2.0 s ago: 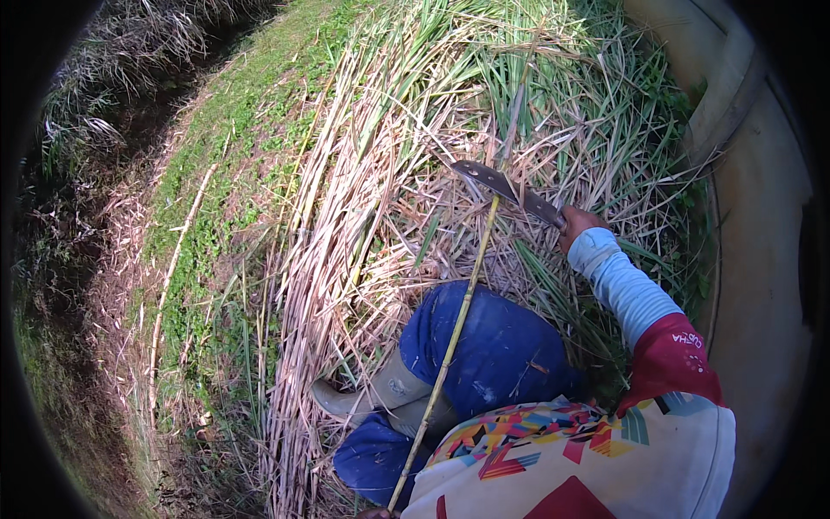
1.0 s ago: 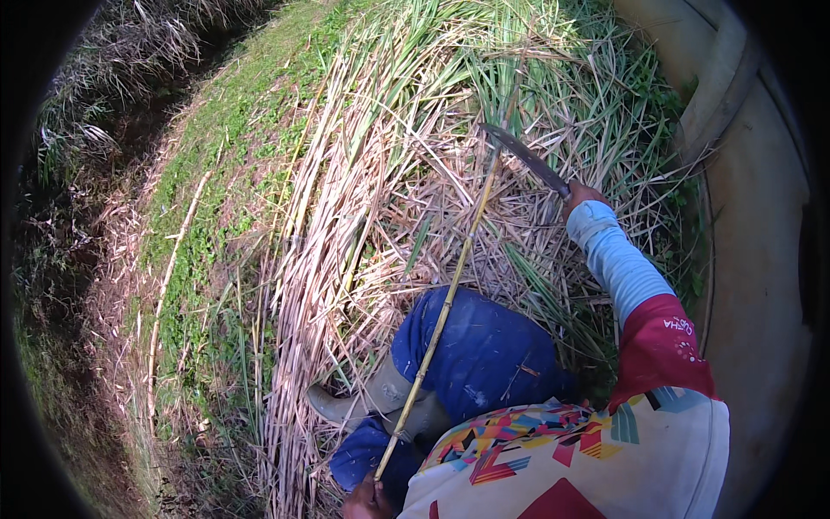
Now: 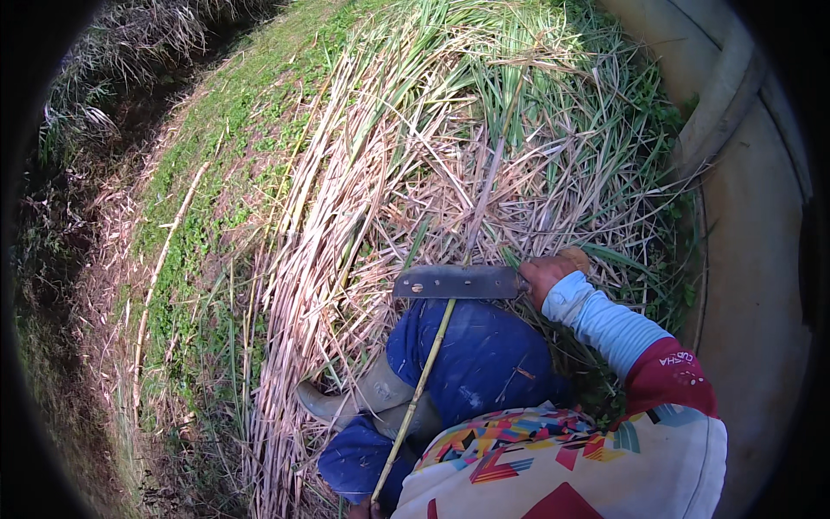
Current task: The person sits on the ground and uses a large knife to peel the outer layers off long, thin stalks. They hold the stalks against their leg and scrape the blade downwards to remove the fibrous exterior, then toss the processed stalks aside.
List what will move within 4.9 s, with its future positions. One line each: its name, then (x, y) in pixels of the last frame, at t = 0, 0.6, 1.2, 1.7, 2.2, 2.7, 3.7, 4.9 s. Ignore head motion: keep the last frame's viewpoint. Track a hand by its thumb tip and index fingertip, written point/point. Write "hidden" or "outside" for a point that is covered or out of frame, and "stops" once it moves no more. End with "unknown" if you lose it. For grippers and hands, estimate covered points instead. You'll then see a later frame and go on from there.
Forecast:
large knife with wooden handle: (467, 282) (452, 316) (480, 264) (460, 287) (450, 322) (469, 298) (491, 230) (462, 287)
long thin yellow-green stalk: (447, 315) (446, 298) (471, 299) (453, 305) (458, 295) (451, 319) (468, 294) (457, 310)
left hand: (374, 502)/(364, 491) (365, 508)/(354, 500) (368, 509)/(358, 506) (350, 497)/(342, 489) (394, 431)/(388, 423) (394, 437)/(388, 433) (395, 451)/(389, 446) (410, 423)/(398, 403)
right hand: (533, 286)/(529, 274) (526, 312)/(522, 298) (544, 289)/(542, 276) (531, 289)/(528, 278) (520, 321)/(515, 308) (538, 302)/(537, 290) (546, 258)/(544, 248) (524, 298)/(522, 286)

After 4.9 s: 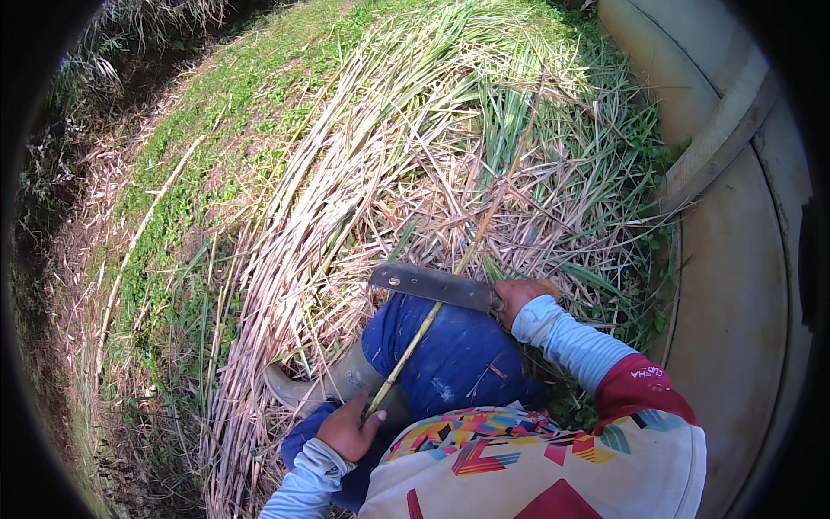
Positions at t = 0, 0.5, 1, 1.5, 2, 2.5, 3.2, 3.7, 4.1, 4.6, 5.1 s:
large knife with wooden handle: (444, 287) (508, 211) (482, 230) (457, 261) (470, 233) (495, 205) (430, 287) (515, 187) (430, 291) (479, 244) (416, 191)
long thin yellow-green stalk: (437, 308) (448, 298) (441, 296) (431, 293) (434, 290) (436, 292) (449, 268) (430, 288) (408, 320) (397, 323) (391, 339)
left hand: (381, 412)/(370, 392) (372, 424)/(372, 421) (363, 424)/(359, 426) (357, 433)/(373, 447) (363, 438)/(368, 453) (354, 472)/(359, 472) (395, 397)/(396, 385) (348, 485)/(348, 473) (312, 505)/(308, 493) (297, 508)/(290, 497) (288, 516)/(280, 507)
right hand: (501, 304)/(500, 292) (550, 249)/(550, 243) (521, 271)/(527, 260) (511, 284)/(510, 271) (525, 254)/(523, 245) (523, 253)/(528, 244) (489, 308)/(484, 292) (529, 242)/(536, 234) (491, 300)/(488, 289) (485, 276)/(489, 261) (424, 244)/(429, 234)

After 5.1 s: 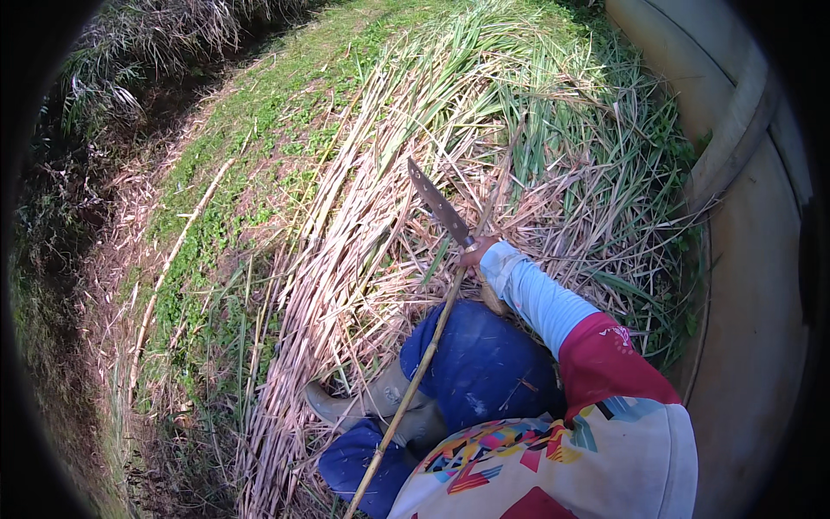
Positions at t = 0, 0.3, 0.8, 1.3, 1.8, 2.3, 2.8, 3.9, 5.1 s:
large knife with wooden handle: (444, 210) (424, 241) (459, 301) (549, 201) (491, 318) (504, 315) (509, 295) (498, 307) (581, 175)
long thin yellow-green stalk: (427, 357) (426, 363) (450, 353) (478, 369) (472, 364) (473, 363) (471, 361) (476, 348) (484, 322)
left hand: outside (324, 477)/(320, 467) (431, 390)/(434, 395) (446, 405)/(445, 424) (456, 386)/(453, 403) (461, 384)/(456, 393) (457, 386)/(453, 397) (453, 387)/(449, 405) (443, 400)/(437, 408)
right hand: (455, 262)/(460, 251) (457, 304)/(459, 285) (520, 335)/(518, 309) (577, 258)/(582, 247) (555, 328)/(549, 316) (563, 328)/(563, 316) (562, 317)/(563, 306) (553, 321)/(555, 314) (610, 213)/(610, 209)

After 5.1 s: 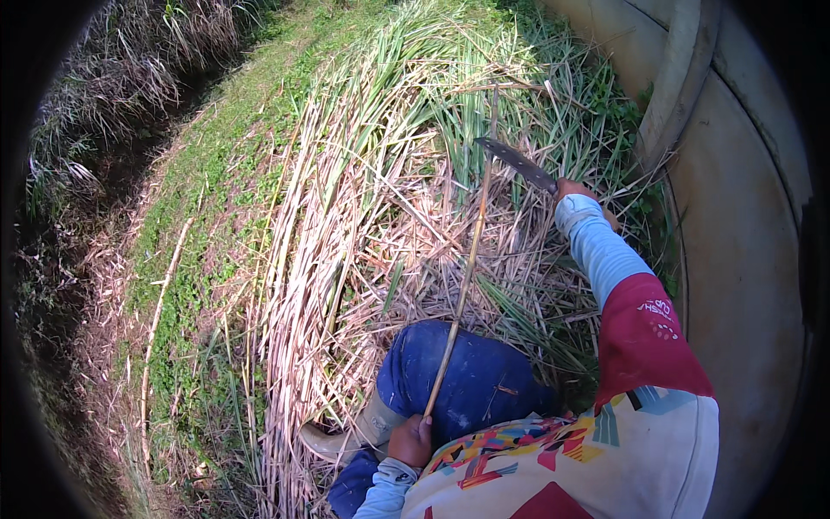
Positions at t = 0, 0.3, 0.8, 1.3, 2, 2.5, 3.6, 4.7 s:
large knife with wooden handle: (523, 165) (456, 282) (487, 218) (494, 202) (443, 306) (456, 279) (462, 295) (457, 274)
long thin yellow-green stalk: (453, 335) (445, 343) (439, 343) (441, 332) (439, 346) (414, 367) (426, 381) (440, 373)
left hand: (428, 419)/(425, 426) (413, 418)/(419, 430) (406, 424)/(415, 441) (403, 429)/(412, 446) (386, 502)/(385, 499) (375, 487)/(364, 481) (415, 424)/(419, 432) (419, 425)/(435, 440)
right hand: (560, 196)/(560, 191) (517, 304)/(514, 291) (532, 261)/(536, 248) (525, 252)/(529, 241) (507, 305)/(504, 295) (513, 298)/(511, 286) (522, 311)/(522, 300) (521, 272)/(514, 264)

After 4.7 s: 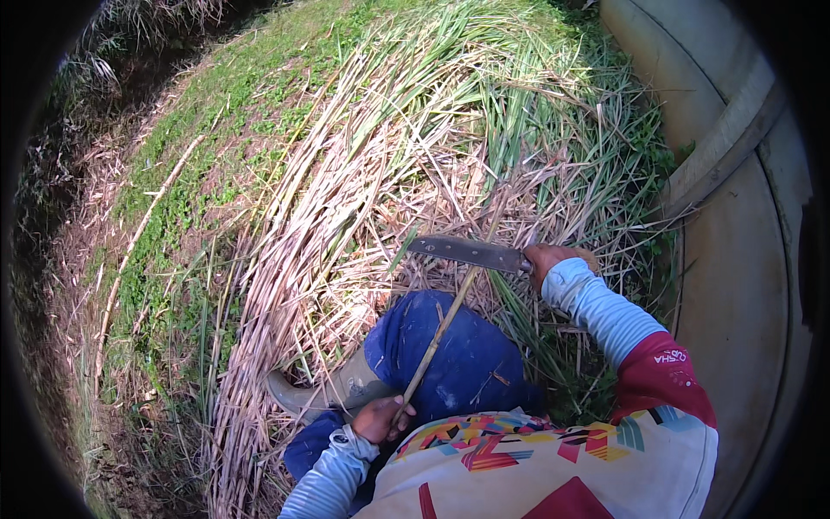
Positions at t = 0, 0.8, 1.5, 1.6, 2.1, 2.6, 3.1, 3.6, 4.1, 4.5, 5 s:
large knife with wooden handle: (475, 253) (450, 308) (450, 293) (439, 314) (546, 192) (503, 211) (504, 217) (496, 235) (455, 270) (472, 265) (558, 195)
long thin yellow-green stalk: (432, 348) (426, 351) (415, 351) (415, 355) (416, 340) (410, 337) (413, 332) (405, 350) (416, 355) (417, 345) (423, 334)
left hand: (399, 396)/(411, 415) (395, 412)/(392, 415) (380, 427)/(376, 421) (379, 427)/(377, 424) (365, 416)/(363, 420) (361, 414)/(360, 416) (356, 413)/(362, 422) (347, 448)/(340, 434) (348, 446)/(350, 445) (362, 420)/(361, 432) (363, 417)/(363, 433)
right hand: (537, 269)/(531, 259) (523, 301)/(517, 289) (510, 312)/(509, 298) (505, 326)/(502, 312) (569, 250)/(574, 240) (537, 264)/(542, 250) (538, 267)/(544, 257) (526, 286)/(532, 275) (522, 306)/(523, 289) (535, 288)/(533, 277) (557, 255)/(566, 247)

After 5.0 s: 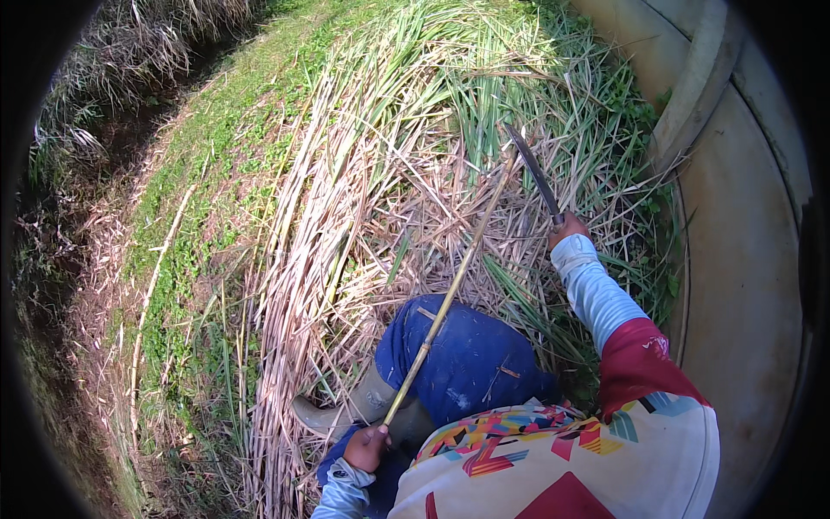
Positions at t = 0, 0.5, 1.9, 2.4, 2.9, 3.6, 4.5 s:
large knife with wooden handle: (537, 175) (475, 247) (320, 432) stops
long thin yellow-green stalk: (431, 339) (435, 323) hidden hidden outside outside hidden
left hand: (385, 428)/(388, 444) (378, 449)/(373, 447) outside (307, 518)/(295, 516) unknown
right hand: (550, 235)/(557, 225) (514, 292)/(520, 278) unknown

